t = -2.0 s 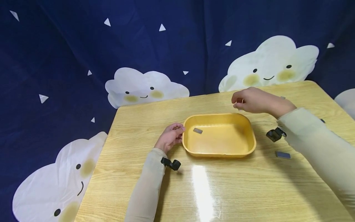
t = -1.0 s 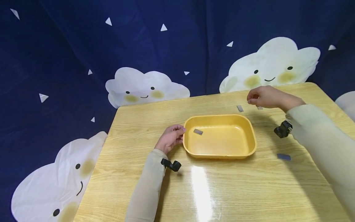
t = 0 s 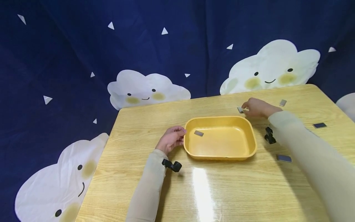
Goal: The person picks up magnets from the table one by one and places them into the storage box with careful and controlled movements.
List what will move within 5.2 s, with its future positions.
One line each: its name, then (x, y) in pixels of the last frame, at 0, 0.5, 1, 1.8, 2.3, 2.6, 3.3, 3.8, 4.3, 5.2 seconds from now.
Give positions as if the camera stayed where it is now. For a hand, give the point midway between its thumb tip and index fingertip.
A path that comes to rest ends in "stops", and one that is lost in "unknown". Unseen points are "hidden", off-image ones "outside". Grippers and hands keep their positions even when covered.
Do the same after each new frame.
small gray rectangular magnet: (240, 110) (241, 112) hidden hidden hidden hidden (247, 111) (251, 108) (249, 105) hidden
right hand: (245, 111) (244, 115) (245, 117) (244, 115) (244, 116) (244, 116) (247, 114) (248, 111) (246, 107) (237, 110)

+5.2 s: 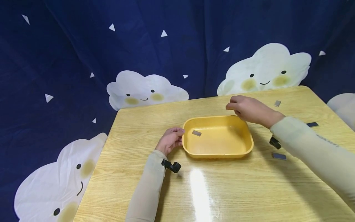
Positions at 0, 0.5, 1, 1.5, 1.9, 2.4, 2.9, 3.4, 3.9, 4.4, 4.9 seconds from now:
right hand: (234, 109) (231, 111) (226, 114) (223, 118) (221, 121) (219, 122) (217, 124) (220, 122) (215, 127) (212, 130) (210, 129)

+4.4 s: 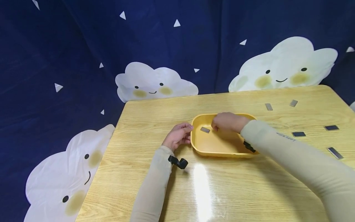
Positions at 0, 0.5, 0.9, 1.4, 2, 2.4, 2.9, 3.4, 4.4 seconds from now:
right hand: (223, 128) (221, 128) (220, 127) (220, 126) (224, 120) (238, 107) (256, 103) (266, 103) (271, 113)

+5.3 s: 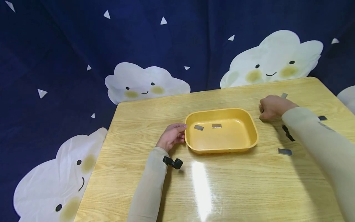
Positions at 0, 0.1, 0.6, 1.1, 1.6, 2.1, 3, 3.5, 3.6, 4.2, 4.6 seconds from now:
small gray rectangular magnet: (261, 109) (261, 109) (263, 109) (264, 108) (268, 104) (267, 101) (260, 105) (251, 107) (248, 108) (236, 112) (228, 112)
right hand: (264, 113) (264, 113) (265, 112) (266, 112) (265, 104) (264, 102) (258, 107) (250, 109) (247, 110) (236, 114) (229, 114)

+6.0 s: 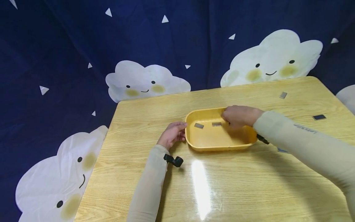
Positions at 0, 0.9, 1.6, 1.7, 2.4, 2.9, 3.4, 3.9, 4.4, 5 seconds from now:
right hand: (232, 123) (235, 124) (236, 125) (236, 125) (235, 122) (236, 119) (239, 120) (239, 112) (245, 109) (261, 103)

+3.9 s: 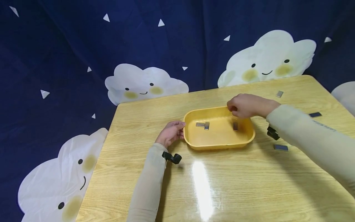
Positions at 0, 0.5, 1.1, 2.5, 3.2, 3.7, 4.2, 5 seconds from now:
small gray rectangular magnet: (280, 94) (280, 94) hidden (279, 98) (277, 100) (276, 102) (278, 101) (281, 100)
right hand: (235, 112) (241, 108) (257, 102) (280, 101) unknown

